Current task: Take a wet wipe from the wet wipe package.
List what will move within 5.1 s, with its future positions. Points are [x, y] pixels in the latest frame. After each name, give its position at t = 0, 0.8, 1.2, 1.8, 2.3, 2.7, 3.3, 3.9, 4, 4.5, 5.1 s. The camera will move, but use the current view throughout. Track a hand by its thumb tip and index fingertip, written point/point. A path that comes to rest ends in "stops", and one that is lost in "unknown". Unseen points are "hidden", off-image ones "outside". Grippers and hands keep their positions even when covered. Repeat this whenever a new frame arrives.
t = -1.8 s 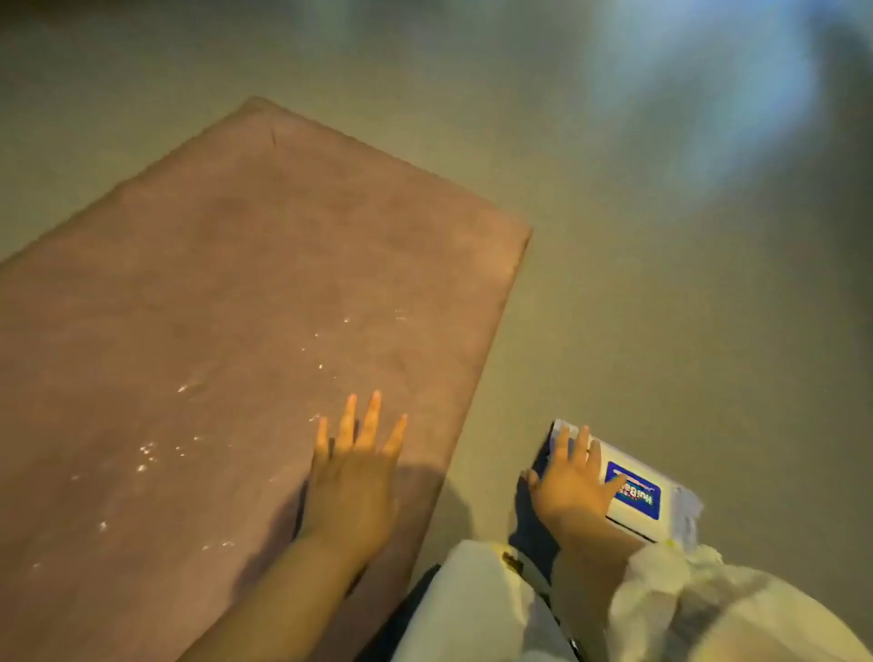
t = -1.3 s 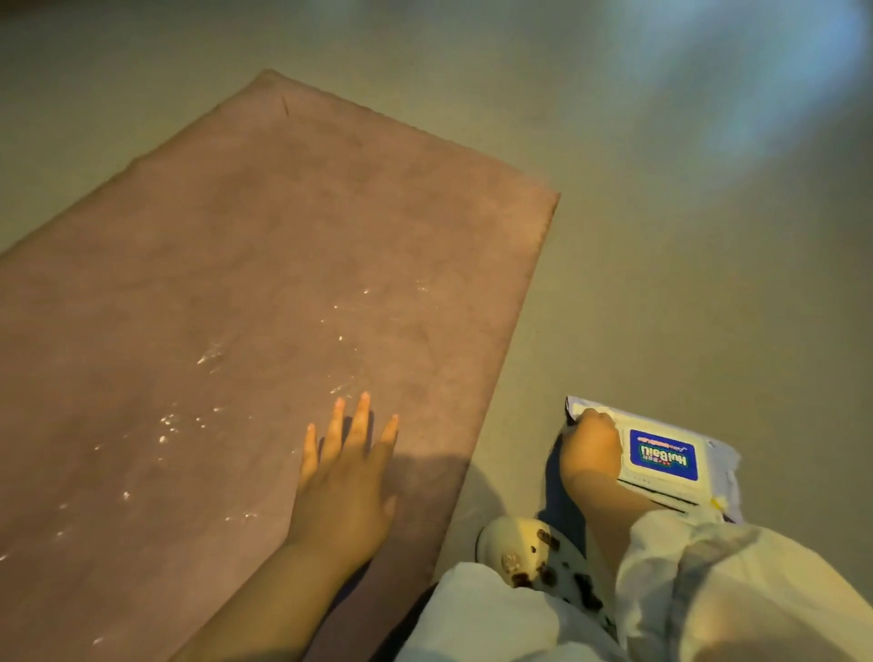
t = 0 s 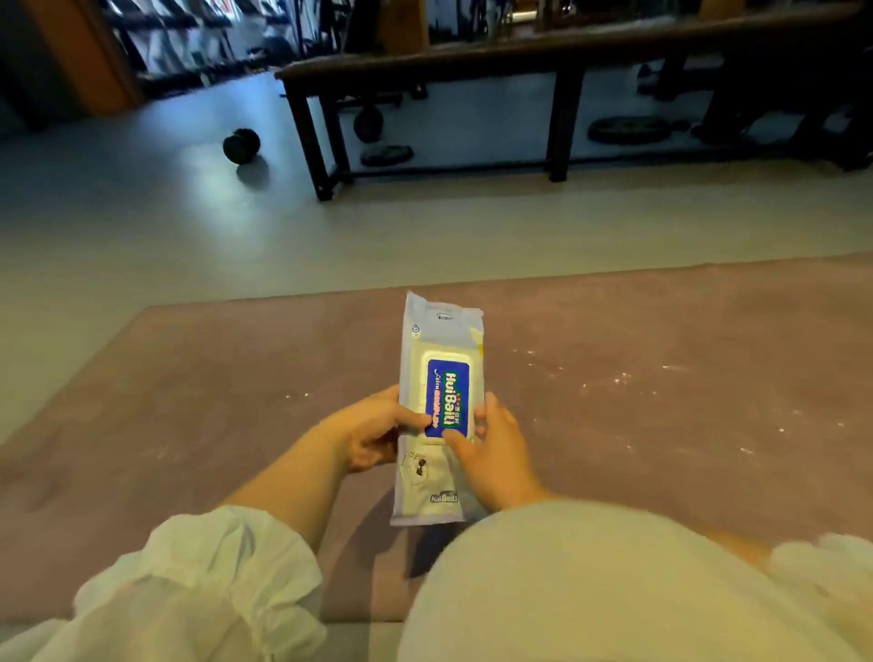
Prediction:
wet wipe package with blue label: [442, 407] [440, 341] [390, 397] [387, 430] [386, 444] [398, 478] [401, 491] [403, 494] [402, 494] [385, 497] [377, 510]
left hand: [436, 422]/[442, 403] [366, 267]/[451, 292] [349, 358]/[391, 369] [337, 392]/[374, 398] [344, 402]/[382, 409] [384, 427]/[397, 430] [405, 454]/[405, 445] [405, 446]/[403, 445] [402, 451]/[401, 446] [383, 465]/[371, 465] [370, 472]/[346, 480]
right hand: [435, 437]/[456, 403] [366, 330]/[450, 297] [360, 386]/[398, 372] [444, 387]/[441, 359] [418, 460]/[408, 435] [399, 460]/[394, 447] [418, 473]/[411, 472] [407, 458]/[408, 472] [395, 465]/[399, 475] [408, 456]/[410, 469] [413, 432]/[410, 443]

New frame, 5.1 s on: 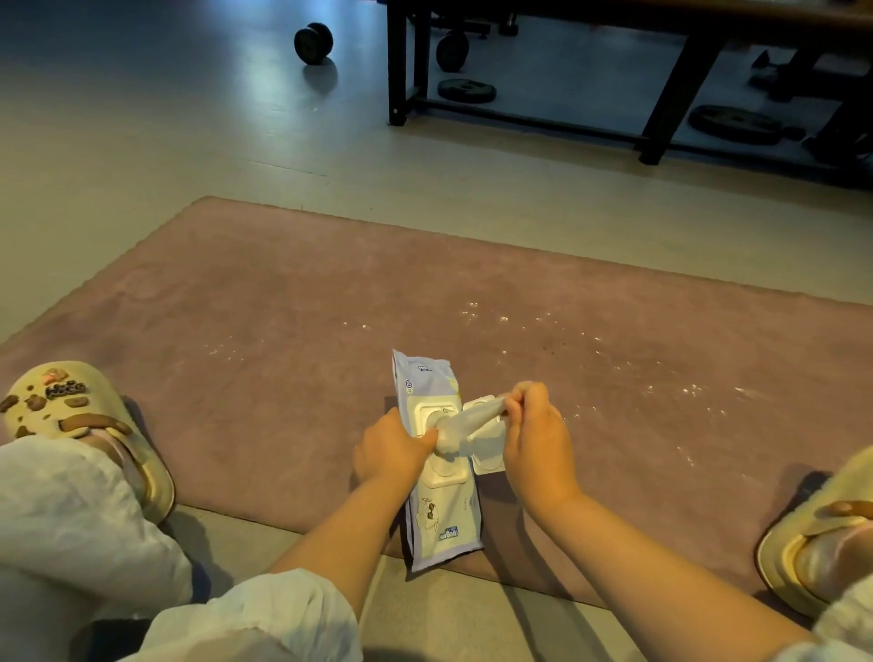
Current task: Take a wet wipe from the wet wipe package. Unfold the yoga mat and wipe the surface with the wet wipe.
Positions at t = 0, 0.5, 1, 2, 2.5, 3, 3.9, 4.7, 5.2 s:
wet wipe package with blue label: [438, 460] [424, 475] [452, 477] [450, 465] [452, 473] [471, 472] [497, 431] outside outside
white wet wipe: [471, 419] [531, 410] [536, 538] [533, 526] [527, 528] [541, 523] [555, 498] outside outside
left hand: [438, 422]/[409, 424] [420, 435]/[403, 434] [443, 447]/[438, 434] [439, 435]/[425, 424] [457, 451]/[446, 450] [482, 450]/[470, 446] [504, 419]/[486, 406] outside outside
right hand: [508, 398]/[506, 409] [580, 337]/[575, 344] [499, 441]/[529, 458] [497, 436]/[532, 451] [470, 427]/[475, 452] [483, 435]/[515, 427] [509, 414]/[520, 423] outside outside

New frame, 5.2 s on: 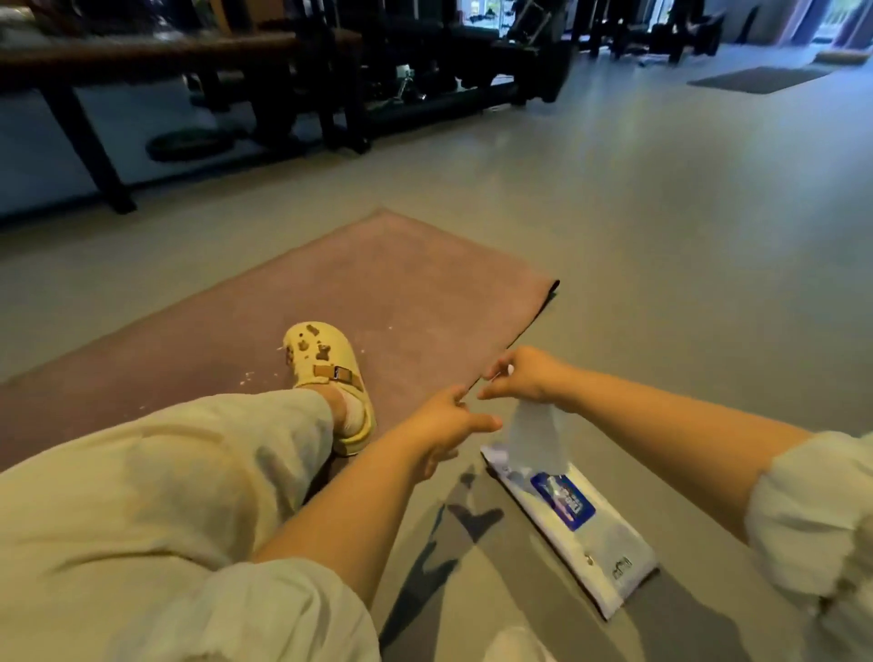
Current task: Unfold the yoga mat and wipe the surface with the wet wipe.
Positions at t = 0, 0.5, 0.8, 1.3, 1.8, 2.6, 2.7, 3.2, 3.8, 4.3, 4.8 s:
white wet wipe: [535, 437] [158, 280] outside outside outside outside outside outside outside outside outside
left hand: [501, 421]/[469, 386] [30, 198]/outside outside outside outside outside outside outside outside outside outside
right hand: [472, 395]/[484, 384] outside outside outside outside [2, 552]/outside outside outside outside outside outside

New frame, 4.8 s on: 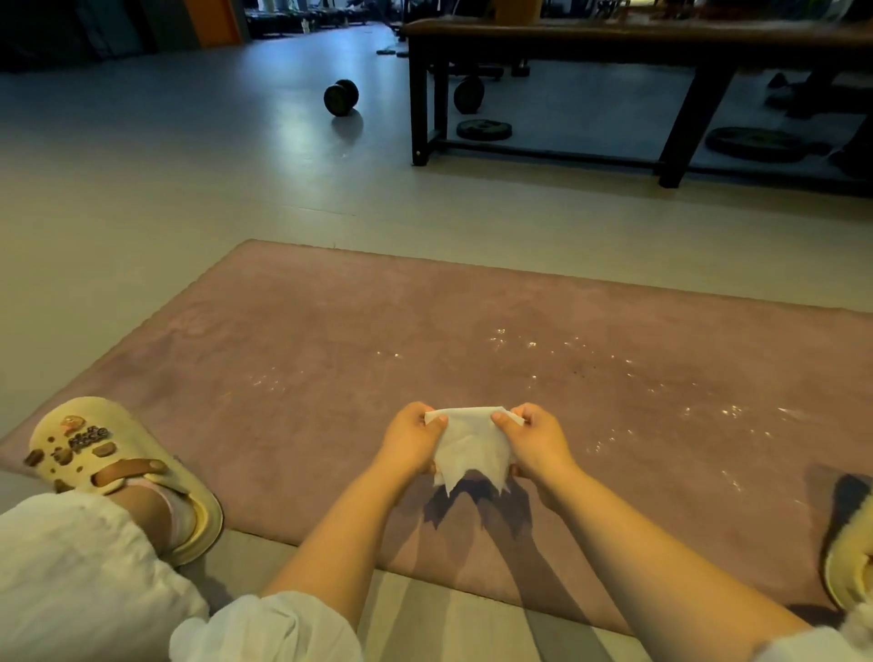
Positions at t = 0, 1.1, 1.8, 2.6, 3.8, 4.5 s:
white wet wipe: [472, 445] [419, 425] [419, 464] [346, 464] [840, 474] [562, 350]
dusty pink yoga mat: [511, 389] [511, 389] [511, 389] [468, 396] [658, 429] [703, 414]
left hand: [439, 412]/[441, 425] [399, 407]/[419, 413] [326, 563]/[319, 494] [315, 534]/[330, 507] [525, 485]/[523, 426] [502, 377]/[488, 326]
right hand: [497, 412]/[506, 425] [404, 431]/[427, 428] [431, 447]/[419, 434] [339, 504]/[352, 478] [819, 527]/[830, 490] [577, 365]/[574, 311]

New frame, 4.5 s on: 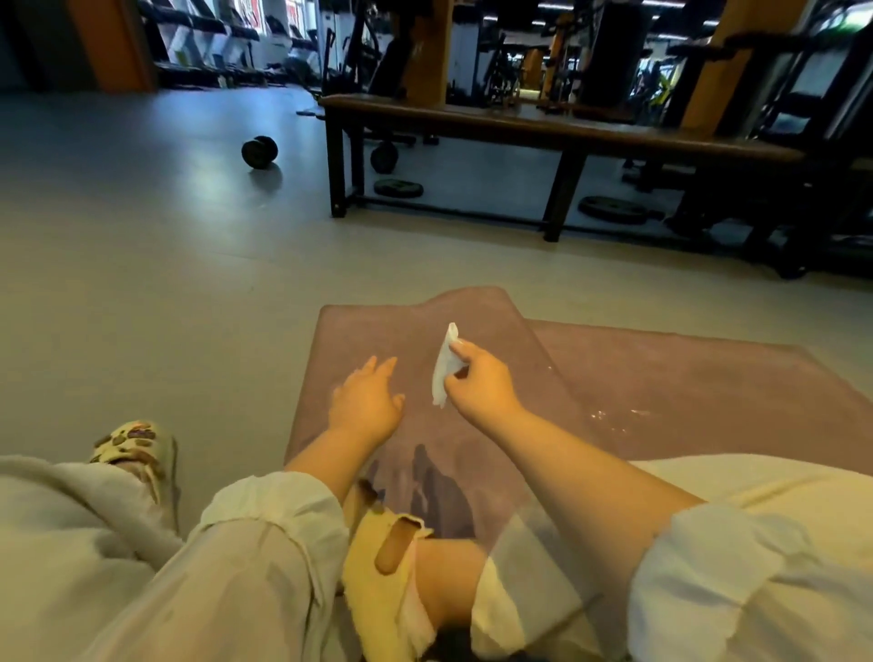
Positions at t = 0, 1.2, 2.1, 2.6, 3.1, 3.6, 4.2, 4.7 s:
white wet wipe: [445, 363] [623, 472] [714, 584] [677, 547] [707, 540] [520, 476] [455, 499] [431, 503]
dusty pink yoga mat: [546, 403] [525, 443] [583, 460] [587, 456] [582, 469] stops
left hand: [401, 391]/[389, 349] [498, 574]/[534, 510] [500, 612]/[556, 588] [448, 569]/[508, 542] [492, 598]/[538, 560] [519, 615]/[530, 583] [450, 476]/[453, 476] [407, 497]/[400, 484]
right hand: [456, 373]/[453, 332] [637, 522]/[613, 478] [695, 652]/[693, 592] [692, 593]/[656, 532] [632, 580]/[670, 533] [497, 516]/[492, 473] [459, 477]/[448, 460] [463, 464]/[452, 446]

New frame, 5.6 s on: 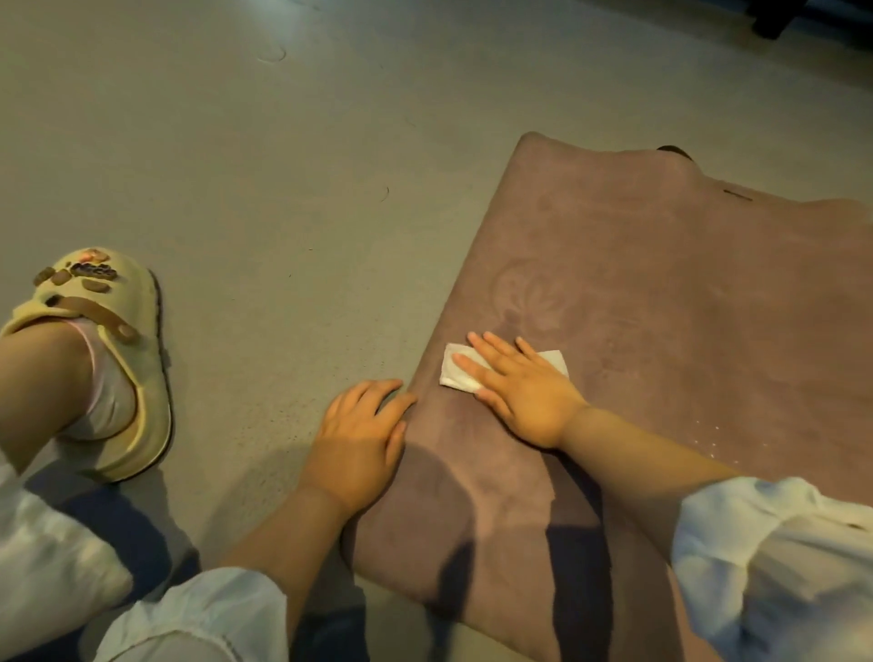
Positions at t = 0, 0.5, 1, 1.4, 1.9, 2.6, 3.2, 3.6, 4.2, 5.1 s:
white wet wipe: [498, 369] [473, 278] [460, 352] [410, 569] [580, 301] [499, 456] [549, 443] [616, 525] [588, 570] [567, 574]
left hand: [402, 426]/[404, 410] [401, 422]/[405, 402] [372, 401]/[375, 373] [365, 400]/[371, 378] [376, 398]/[378, 383] [373, 398]/[379, 382] [521, 413]/[528, 423] [597, 457]/[615, 476] [520, 498]/[519, 527] [501, 490]/[501, 458]
right hand: [471, 389]/[455, 349] [481, 294]/[483, 255] [440, 367]/[422, 338] [426, 628]/[375, 593] [580, 314]/[600, 281] [470, 492]/[457, 472] [565, 440]/[546, 452] [618, 507]/[644, 470] [698, 556]/[689, 539] [555, 594]/[574, 545]

